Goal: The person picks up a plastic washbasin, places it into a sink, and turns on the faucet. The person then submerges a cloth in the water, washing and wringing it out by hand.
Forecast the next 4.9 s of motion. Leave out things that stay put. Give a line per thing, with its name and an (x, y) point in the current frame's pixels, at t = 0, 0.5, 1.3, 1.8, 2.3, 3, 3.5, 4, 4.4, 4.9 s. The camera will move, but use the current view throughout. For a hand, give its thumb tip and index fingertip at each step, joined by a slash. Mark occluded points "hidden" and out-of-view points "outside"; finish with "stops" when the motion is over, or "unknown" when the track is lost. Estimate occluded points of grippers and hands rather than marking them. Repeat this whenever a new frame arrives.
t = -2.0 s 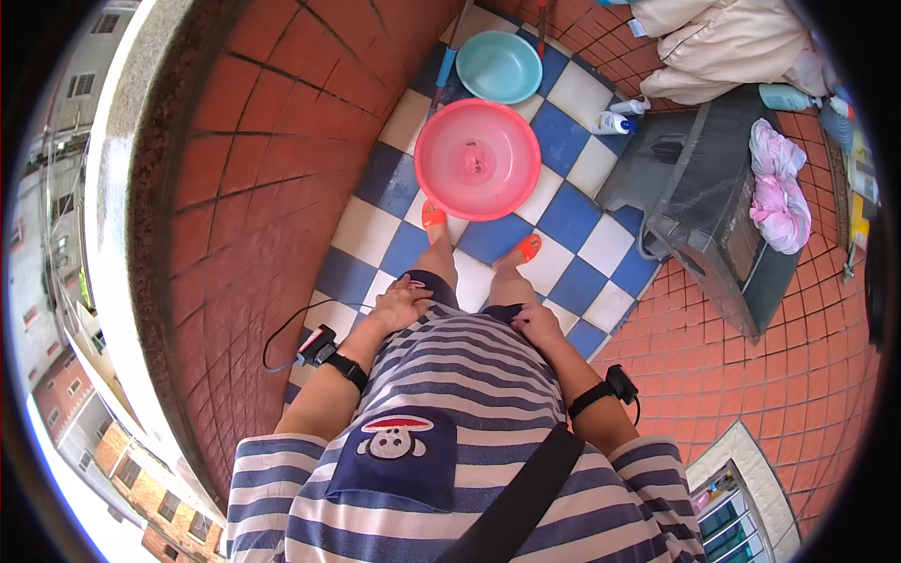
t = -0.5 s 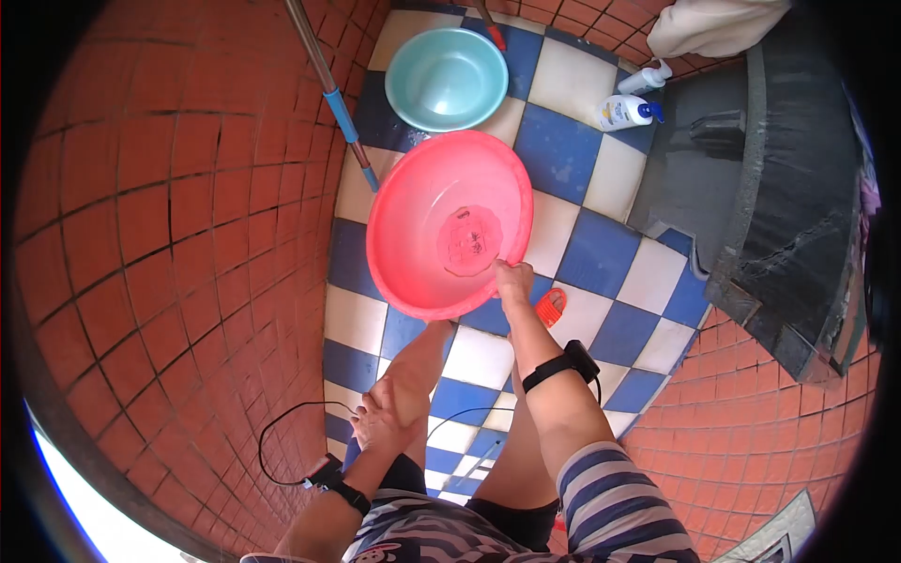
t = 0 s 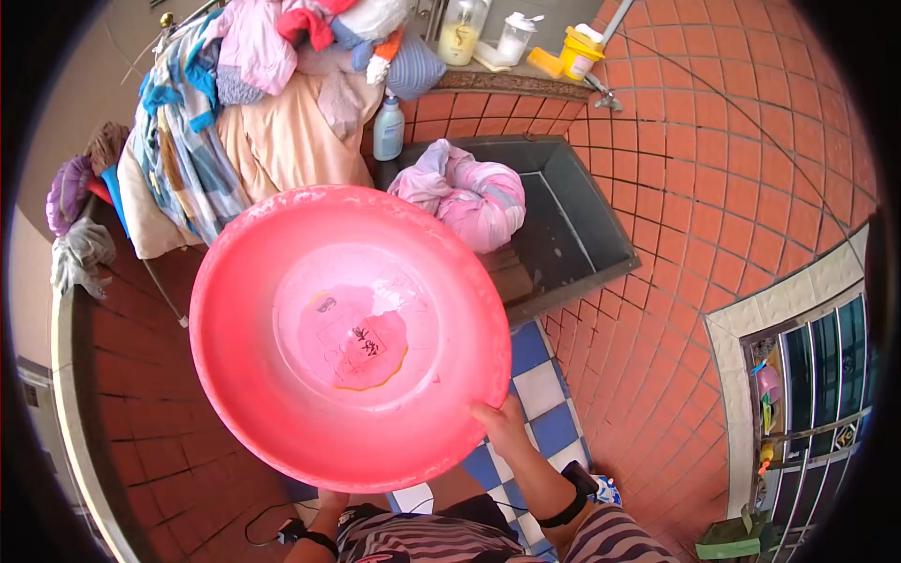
pink plastic washbasin: (351, 338) (677, 217) (557, 199) (540, 206) (540, 206) (540, 206) (540, 206) (540, 206) (540, 206) (537, 214)
pink and white cloth: (462, 194) (462, 194) (462, 194) (462, 194) (462, 194) (451, 201) (542, 143) (597, 153) (540, 210) (540, 210)
left hand: (346, 470)/(337, 455) (368, 389)/(350, 376) (405, 330)/(380, 323) (476, 320)/(447, 318) (464, 297)/(432, 293) (459, 275)/(429, 266) (457, 296)/(428, 288) (503, 259)/(480, 242) (493, 285)/(468, 272) (512, 275)/(490, 262)
right hand: (469, 400)/(463, 394) (694, 306)/(695, 296) (605, 217)/(601, 220) (607, 128)/(619, 113) (608, 104)/(603, 96) (482, 179)/(492, 190) (589, 127)/(571, 128) (619, 155)/(620, 143) (582, 214)/(587, 201) (586, 238)/(590, 232)

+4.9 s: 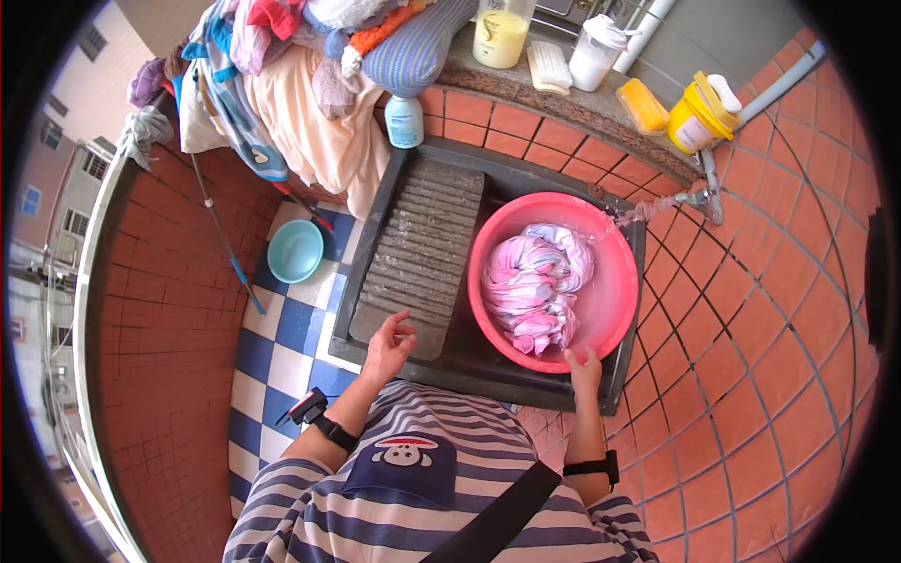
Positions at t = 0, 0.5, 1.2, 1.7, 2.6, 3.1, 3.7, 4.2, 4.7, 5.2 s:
pink and white cloth: (536, 284) (536, 284) (536, 284) (536, 284) (538, 282) (547, 288) (655, 283) (674, 300) (727, 285) (768, 313)
left hand: (412, 335)/(407, 308) outside outside outside (370, 386)/(373, 346) (349, 364)/(356, 329) (515, 327)/(502, 286) (573, 305)/(575, 295) (645, 184)/(640, 172) (728, 152)/(734, 147)
right hand: (565, 347)/(583, 343) (550, 346)/(560, 341) (549, 350)/(558, 345) (548, 350)/(557, 347) (524, 294)/(540, 268) (554, 276)/(568, 282) (788, 250)/(793, 259) (817, 278)/(814, 275) unknown

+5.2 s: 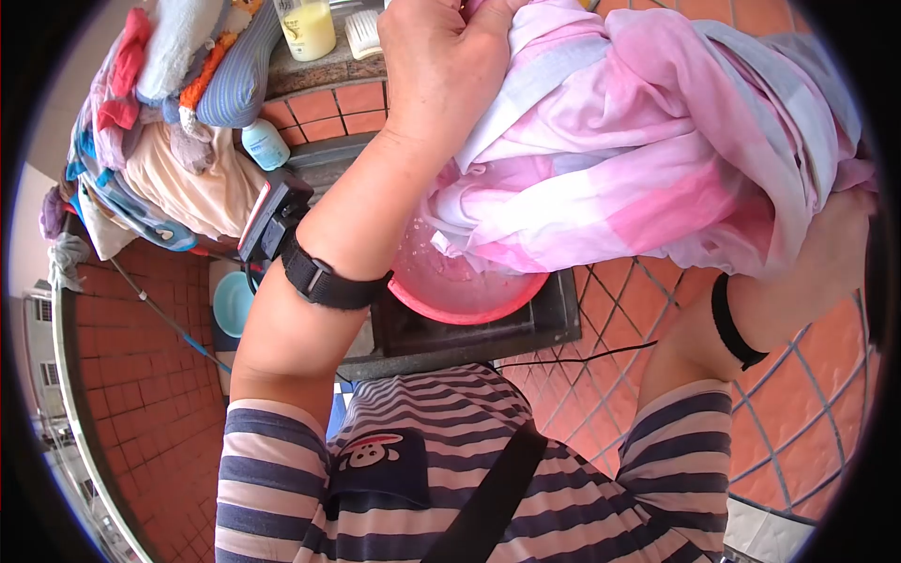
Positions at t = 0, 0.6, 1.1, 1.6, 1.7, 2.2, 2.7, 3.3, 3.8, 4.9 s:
pink and white cloth: (633, 148) (476, 236) (469, 241) (489, 241) (501, 237) (484, 207) (558, 160) (487, 182) (472, 174) (442, 157)
left hand: (497, 2)/outside (424, 278)/(417, 272) (448, 240)/(414, 256) (441, 246)/(440, 252) (430, 233)/(432, 237) (477, 169)/(510, 86) (370, 159)/(378, 119) (392, 268)/(365, 248) (457, 280)/(427, 232) (448, 227)/(419, 207)

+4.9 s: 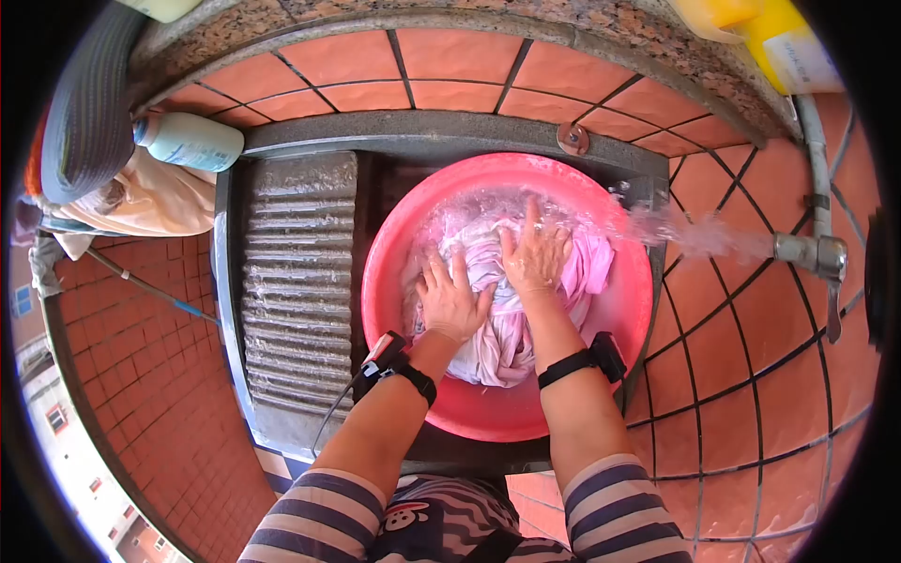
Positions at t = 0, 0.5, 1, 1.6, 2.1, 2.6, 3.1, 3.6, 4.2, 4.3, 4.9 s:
pink and white cloth: (503, 289) (494, 308) (440, 384) hidden (312, 320) (343, 290) (344, 289) (356, 297) (344, 332) (344, 348) (349, 336)
left hand: (490, 284)/(452, 243) (453, 389)/(466, 347) (369, 380)/(344, 313) unknown
right hand: (504, 227)/(533, 197) (524, 264)/(551, 281) (462, 455)/(464, 394) unknown

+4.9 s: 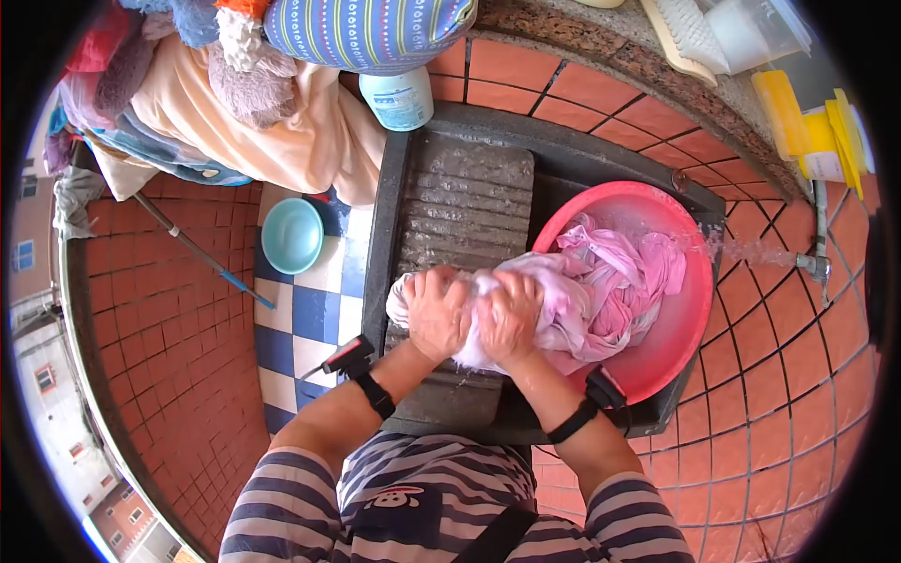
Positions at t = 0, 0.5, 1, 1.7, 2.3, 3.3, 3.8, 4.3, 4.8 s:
pink and white cloth: (546, 303) (545, 290) (542, 282) (540, 288) (537, 311) (554, 349) (478, 323) (501, 349) (522, 318)
left hand: (469, 296)/(467, 281) (477, 267)/(469, 253) (476, 250)/(467, 241) (467, 247)/(450, 240) (468, 368)/(455, 347) (441, 418)/(500, 347) (330, 358)/(297, 313) (467, 445)/(451, 408) (485, 377)/(464, 349)
right hand: (473, 295)/(488, 293) (481, 260)/(491, 259) (483, 238)/(494, 233) (470, 253)/(494, 238) (471, 379)/(495, 352) (575, 339)/(626, 312) (552, 241)/(554, 189) (494, 406)/(513, 364) (515, 339)/(509, 329)

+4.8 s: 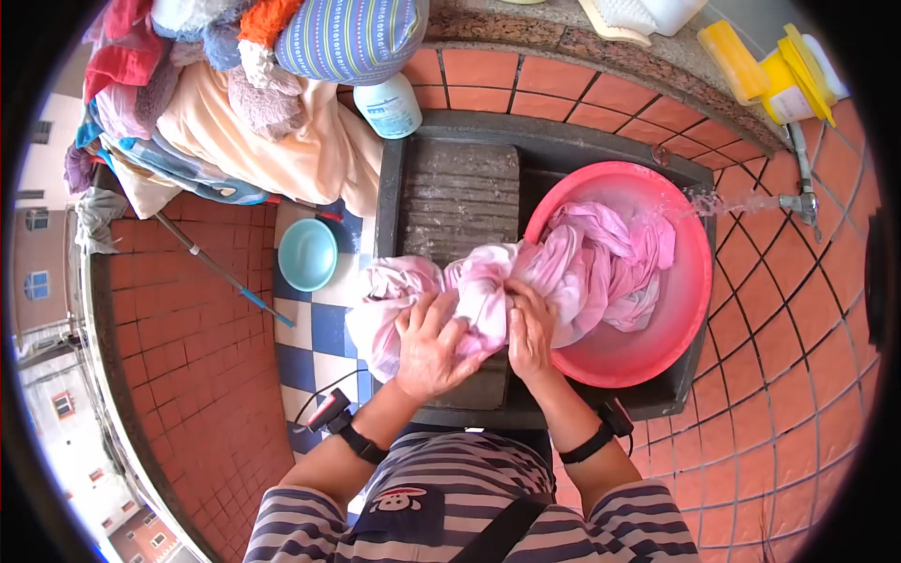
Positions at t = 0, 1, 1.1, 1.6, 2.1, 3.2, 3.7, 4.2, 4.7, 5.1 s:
pink and white cloth: (514, 289) (534, 300) (528, 271) (521, 265) (523, 265) (509, 245) (513, 246) (515, 249) (531, 250) (544, 268)
left hand: (484, 347)/(462, 321) (479, 368)/(451, 346) (446, 224)/(436, 229) (463, 242)/(457, 238) (462, 228)/(457, 223) (456, 174)/(450, 175) (457, 166)/(451, 162) (462, 166)/(456, 164) (462, 180)/(456, 181) (463, 276)/(458, 274)
right hand: (509, 308)/(504, 302) (482, 366)/(493, 343) (467, 227)/(475, 227) (477, 234)/(485, 241) (472, 234)/(487, 224) (478, 165)/(487, 168) (485, 166)/(496, 164) (485, 168)/(495, 169) (481, 193)/(491, 195) (473, 267)/(481, 261)

